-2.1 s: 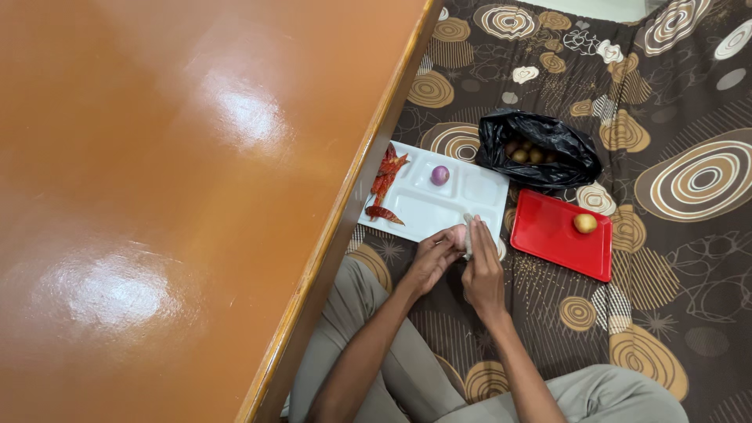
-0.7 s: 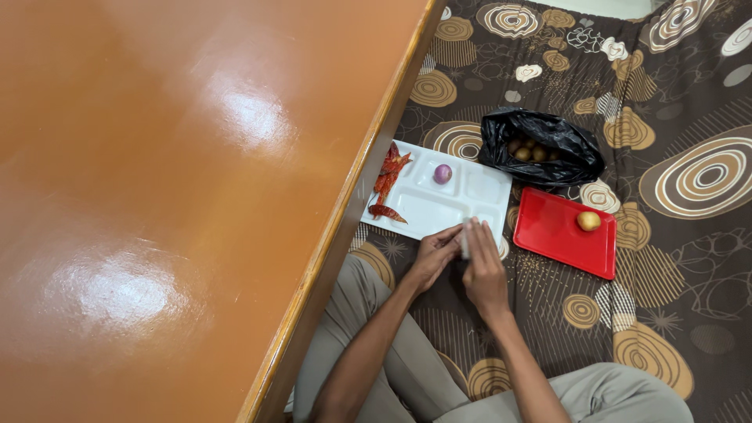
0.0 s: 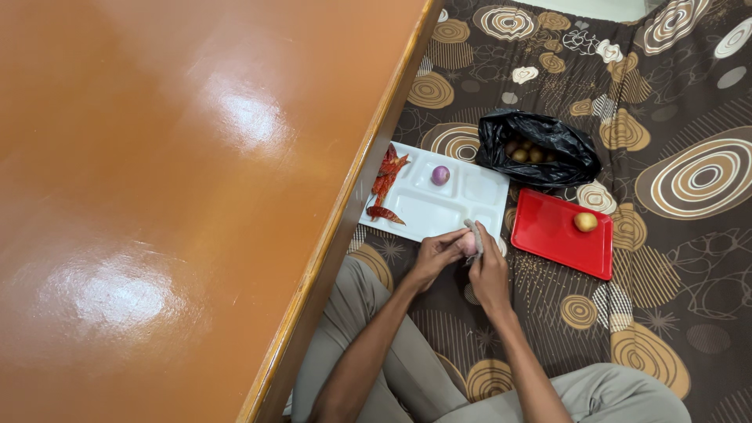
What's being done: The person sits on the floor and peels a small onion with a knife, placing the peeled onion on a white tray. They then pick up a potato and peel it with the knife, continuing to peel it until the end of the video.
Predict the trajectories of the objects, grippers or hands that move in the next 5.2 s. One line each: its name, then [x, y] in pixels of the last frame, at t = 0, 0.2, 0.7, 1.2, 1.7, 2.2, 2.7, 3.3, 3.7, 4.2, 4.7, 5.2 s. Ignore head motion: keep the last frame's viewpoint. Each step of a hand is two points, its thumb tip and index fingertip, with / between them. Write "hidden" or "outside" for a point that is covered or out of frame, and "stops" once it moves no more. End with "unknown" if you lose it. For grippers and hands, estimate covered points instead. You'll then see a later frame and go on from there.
pinkish small onion: [466, 243] [458, 232] [456, 236] [463, 241] hidden hidden hidden hidden hidden [454, 229] [454, 229] [461, 235]
grey-white wiping cloth: [475, 237] [464, 238] [464, 237] [470, 236] [464, 239] [462, 241] [454, 243] [462, 238] [455, 239] [459, 235] [463, 235] [470, 235]
left hand: [462, 242]/[467, 230] [451, 232]/[461, 224] [452, 235]/[461, 228] [456, 239]/[465, 231] [457, 239]/[464, 228] [459, 243]/[461, 228] [454, 236]/[459, 225] [454, 236]/[460, 224] [449, 232]/[453, 222] [446, 231]/[453, 222] [447, 230]/[455, 221] [450, 232]/[463, 225]
right hand: [479, 256]/[479, 222] [471, 262]/[470, 223] [472, 261]/[472, 222] [479, 257]/[476, 218] [479, 261]/[469, 223] [480, 261]/[466, 223] [474, 264]/[455, 227] [476, 262]/[459, 225] [470, 264]/[454, 229] [471, 262]/[466, 225] [473, 262]/[471, 222] [479, 259]/[477, 221]

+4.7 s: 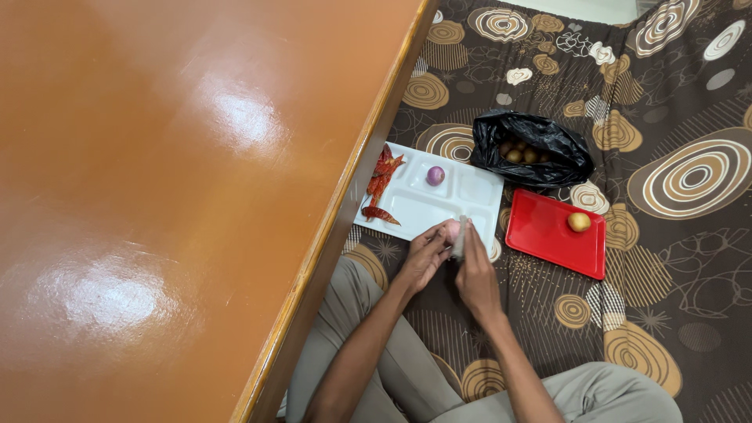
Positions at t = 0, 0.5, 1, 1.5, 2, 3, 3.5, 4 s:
pinkish small onion: [451, 230] [459, 236] [460, 239] [459, 237] [457, 237] [455, 236] [459, 244] hidden
right hand: [470, 263]/[468, 223] [476, 260]/[474, 222] [475, 257]/[475, 221] [472, 260]/[475, 222] [474, 259]/[473, 220] [476, 261]/[476, 220] [476, 258]/[469, 222] [468, 264]/[447, 227]

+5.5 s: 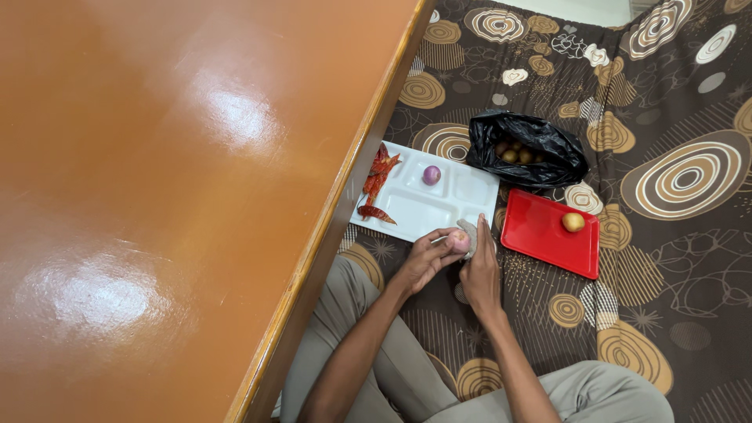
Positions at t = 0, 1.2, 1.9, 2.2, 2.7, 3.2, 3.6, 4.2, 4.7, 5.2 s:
pinkish small onion: [458, 241] [452, 239] hidden hidden hidden hidden [455, 244] [449, 236] [447, 238] [442, 248]
grey-white wiping cloth: [470, 235] [466, 237] [457, 239] [437, 240] [442, 235] [454, 237] [458, 236] [474, 235] [453, 238] [450, 238]
left hand: [450, 240]/[458, 233] [447, 240]/[449, 229] [449, 240]/[452, 229] [436, 231]/[440, 218] [436, 230]/[438, 215] [447, 236]/[453, 227] [450, 242]/[460, 232] [451, 245]/[447, 221] [449, 241]/[436, 220] [433, 228]/[441, 227]
right hand: [474, 259]/[483, 215] [465, 268]/[481, 222] [466, 262]/[472, 222] [447, 268]/[443, 226] [455, 268]/[439, 225] [466, 264]/[460, 220] [467, 254]/[467, 219] [478, 253]/[489, 217] [466, 263]/[454, 224] [466, 265]/[459, 224]

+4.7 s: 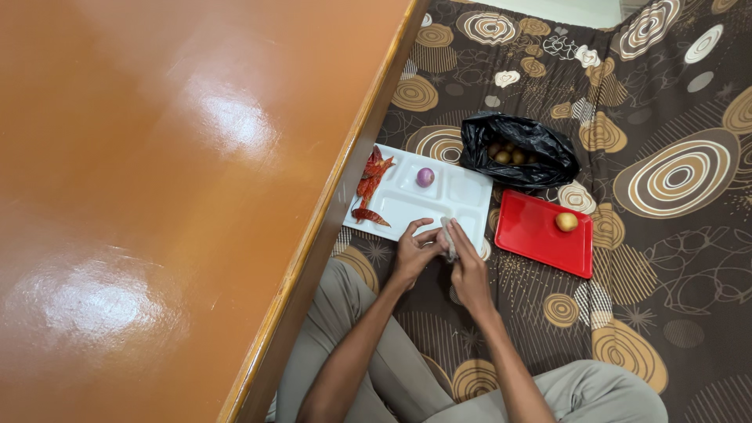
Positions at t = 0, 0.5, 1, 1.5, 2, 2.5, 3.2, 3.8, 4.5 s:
pinkish small onion: [443, 239] [435, 249] [440, 241] [445, 233] [444, 227] [441, 235] [392, 193] [390, 172] [390, 172]
grey-white wiping cloth: [449, 239] [446, 239] [424, 248] [454, 237] [445, 234] [449, 232] [426, 214] [459, 204] [524, 142]
left hand: [445, 242]/[432, 221] [429, 230]/[438, 228] [398, 228]/[425, 231] [441, 238]/[447, 230] [432, 231]/[441, 221] [438, 232]/[445, 223] [413, 187]/[417, 170] [461, 161]/[467, 153] [509, 111]/[512, 106]
right hand: [463, 264]/[450, 225] [462, 266]/[455, 225] [439, 268]/[428, 235] [461, 253]/[460, 224] [459, 256]/[454, 221] [459, 254]/[457, 219] [438, 224]/[427, 202] [473, 201]/[457, 183] [542, 153]/[528, 130]

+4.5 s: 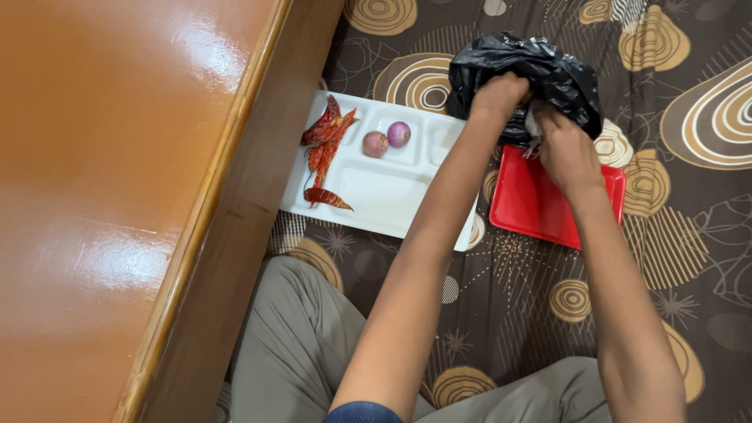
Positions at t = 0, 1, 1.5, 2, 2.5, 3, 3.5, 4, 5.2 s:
grey-white wiping cloth: [532, 125] [495, 126] [455, 197] [465, 230] [458, 230] [463, 230] [473, 227] stops
small yellow potato: hidden [483, 116] hidden hidden hidden hidden hidden [471, 222] hidden
left hand: [517, 92]/[521, 87] [478, 123]/[489, 113] [450, 194]/[459, 183] [457, 218]/[467, 212] [458, 217]/[466, 208] [458, 219]/[467, 212] [462, 222]/[472, 218] stops
right hand: [551, 135]/[537, 112] [516, 151]/[501, 105] [479, 228]/[460, 182] [488, 265]/[470, 221] [478, 265]/[466, 218] [480, 264]/[469, 218] [490, 260]/[481, 213] [492, 260]/[487, 213] [489, 263]/[479, 215]

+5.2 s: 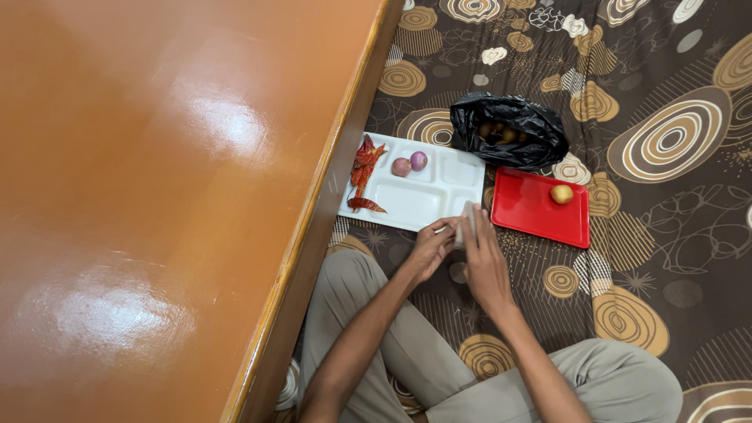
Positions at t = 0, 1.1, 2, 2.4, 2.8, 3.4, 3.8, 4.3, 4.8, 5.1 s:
right hand: [479, 259]/[467, 212] [477, 259]/[460, 217] [476, 258]/[459, 218] [481, 256]/[466, 214] [482, 256]/[469, 212] [474, 263]/[455, 221] [475, 259]/[459, 219] [479, 259]/[457, 219] [482, 255]/[458, 215] [475, 258]/[454, 220]

